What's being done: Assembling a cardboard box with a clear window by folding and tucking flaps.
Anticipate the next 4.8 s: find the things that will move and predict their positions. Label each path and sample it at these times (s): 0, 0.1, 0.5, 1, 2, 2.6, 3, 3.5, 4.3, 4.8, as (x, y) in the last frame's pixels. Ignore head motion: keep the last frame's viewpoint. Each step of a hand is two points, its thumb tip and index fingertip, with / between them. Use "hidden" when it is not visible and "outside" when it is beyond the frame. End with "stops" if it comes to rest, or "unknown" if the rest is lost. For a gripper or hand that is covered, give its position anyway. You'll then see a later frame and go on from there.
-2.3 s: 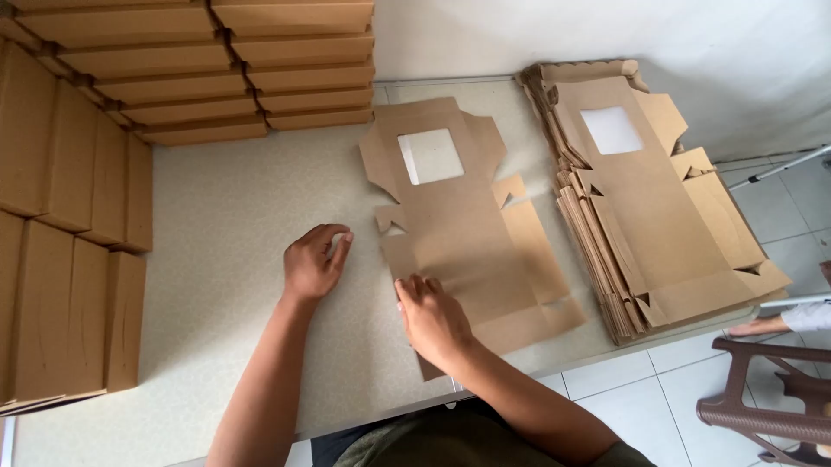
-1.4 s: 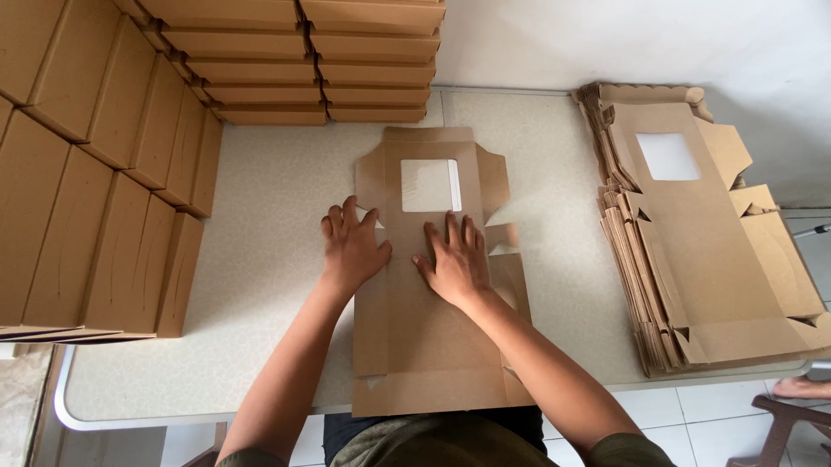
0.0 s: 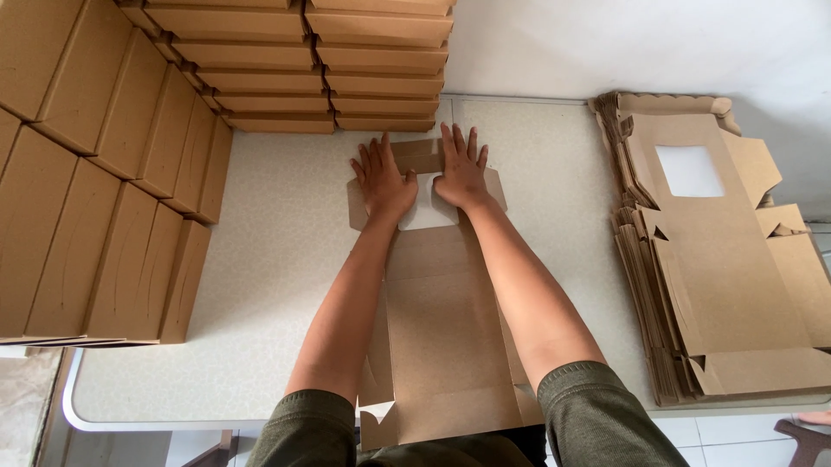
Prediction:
brown cardboard box blank with clear window: (439, 288) (440, 288) (438, 288) (433, 287) (435, 272) (434, 265) stops
left hand: (411, 172)/(385, 135) (409, 171)/(385, 133) (409, 165)/(409, 150) (420, 174)/(416, 155) (420, 169)/(412, 157) (459, 167)/(415, 153) (459, 177)/(411, 144) stops
right hand: (442, 180)/(442, 126) (444, 180)/(443, 128) (443, 176)/(438, 155) (438, 174)/(431, 168) (474, 162)/(489, 135) (460, 207)/(464, 180) (470, 200)/(471, 180) (472, 182)/(501, 157) (475, 142)/(504, 123) (472, 209)/(505, 160)

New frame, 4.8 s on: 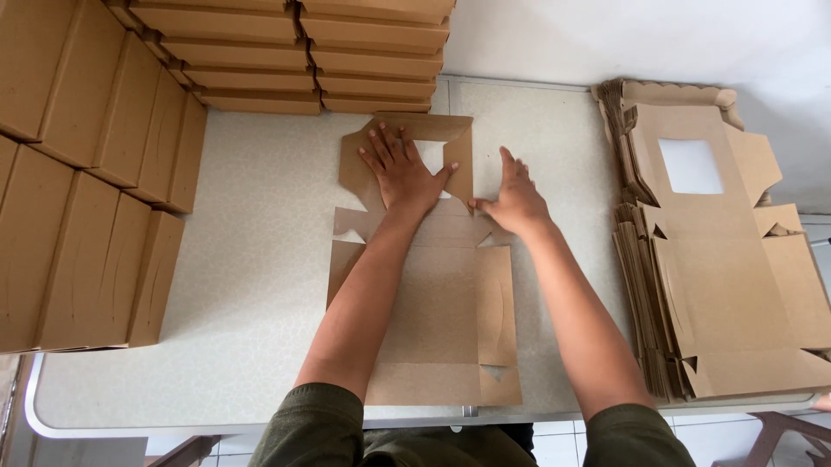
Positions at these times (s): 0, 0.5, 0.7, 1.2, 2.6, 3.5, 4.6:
left hand: (452, 166)/(401, 130) (452, 167)/(418, 145) (452, 168)/(419, 150) (462, 232)/(419, 151) (456, 232)/(416, 150) (458, 224)/(434, 176) (467, 266)/(444, 198)
right hand: (469, 203)/(504, 151) (470, 225)/(479, 222) (459, 232)/(463, 227) (471, 230)/(469, 219) (481, 237)/(486, 230) (462, 298)/(455, 285) (481, 247)/(491, 259)

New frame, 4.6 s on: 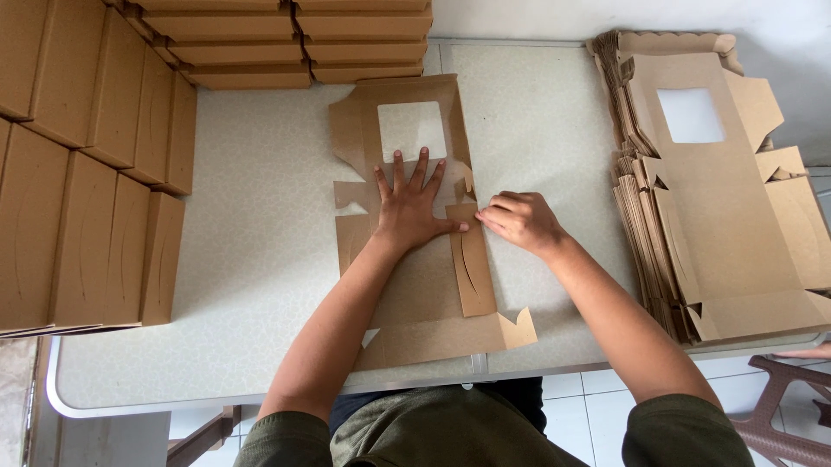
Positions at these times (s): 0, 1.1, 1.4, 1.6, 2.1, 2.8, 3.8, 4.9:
brown cardboard box blank with clear window: (415, 218) (417, 218) (418, 219) (418, 218) (418, 218) (414, 218) (414, 217) (428, 232)
left hand: (469, 229)/(443, 163) (470, 231)/(443, 165) (470, 230)/(443, 165) (471, 231)/(443, 164) (471, 232)/(444, 165) (481, 306)/(469, 219) (479, 347)/(484, 247) (497, 361)/(487, 254)
right hand: (482, 210)/(492, 221) (490, 275)/(496, 279) (493, 292)/(499, 296) (494, 301)/(496, 301) (509, 320)/(522, 316) (493, 339)/(508, 332) (496, 340)/(510, 345) (460, 132)/(473, 110)

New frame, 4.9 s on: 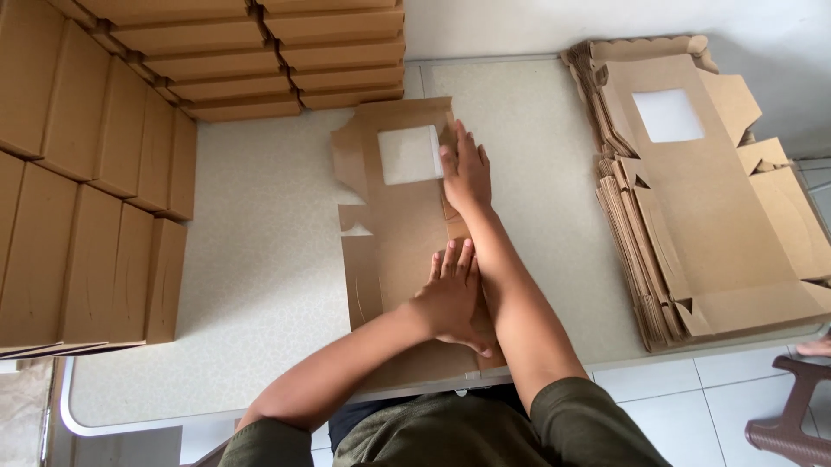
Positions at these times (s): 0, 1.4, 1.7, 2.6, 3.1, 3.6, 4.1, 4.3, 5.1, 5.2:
stack of assembled brown cardboard boxes: (339, 52) (339, 52) (339, 52) (339, 52) (339, 52) (339, 52) (339, 52) (339, 52) (344, 26) (344, 27)
left hand: (489, 364)/(476, 259) (366, 185)/(369, 171) (368, 193)/(370, 193) (371, 154)/(371, 155) (361, 125)/(311, 111) (355, 121)/(308, 106) (343, 185)/(342, 175) (357, 167)/(349, 151) (372, 127)/(356, 115) (372, 125)/(360, 121)
right hand: (443, 145)/(456, 124) (382, 181)/(385, 156) (393, 180)/(391, 156) stops

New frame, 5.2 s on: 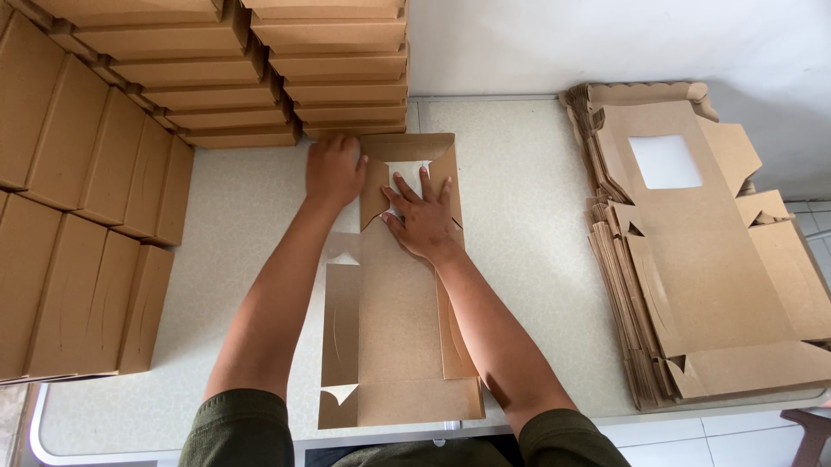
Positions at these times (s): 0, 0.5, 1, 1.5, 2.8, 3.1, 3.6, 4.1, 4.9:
stack of assembled brown cardboard boxes: (338, 66) (332, 65) (327, 96) stops
left hand: (366, 157)/(355, 153) (427, 172)/(409, 141) (383, 185)/(379, 170) (348, 254)/(354, 257) (363, 249)/(366, 251) (364, 240)/(365, 242) (364, 247)/(364, 247) (363, 245)/(365, 246) (353, 293)/(358, 293)
right hand: (385, 215)/(384, 189) (389, 216)/(393, 196) (385, 215)/(388, 189) (379, 220)/(381, 196) (374, 242)/(379, 194) stops

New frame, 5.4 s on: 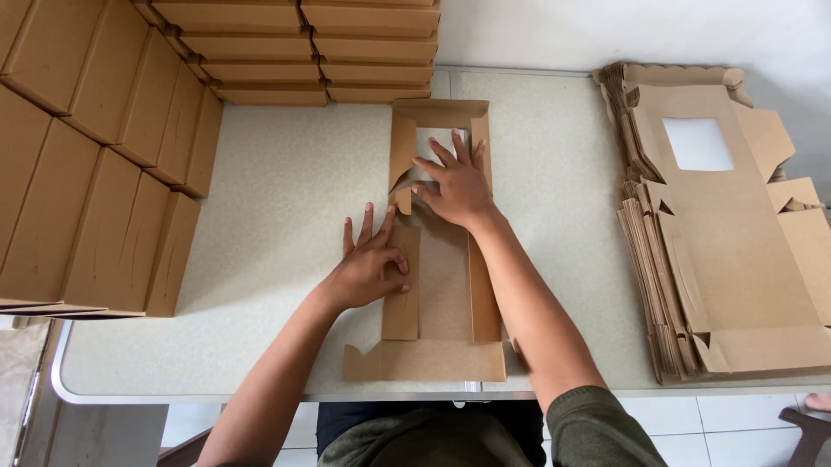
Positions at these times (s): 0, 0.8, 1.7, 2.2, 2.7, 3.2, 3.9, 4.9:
left hand: (405, 289)/(403, 277) (382, 305)/(385, 307) (389, 271)/(391, 271) (390, 243)/(390, 244) (389, 236)/(389, 236) (389, 301)/(388, 303) (373, 360)/(382, 298) (408, 358)/(403, 323)
right hand: (415, 188)/(416, 163) (403, 243)/(399, 208) (406, 241)/(400, 207) (406, 243)/(401, 207) (406, 244)/(399, 207) (405, 241)/(397, 207) (407, 236)/(406, 209) (416, 354)/(423, 307)

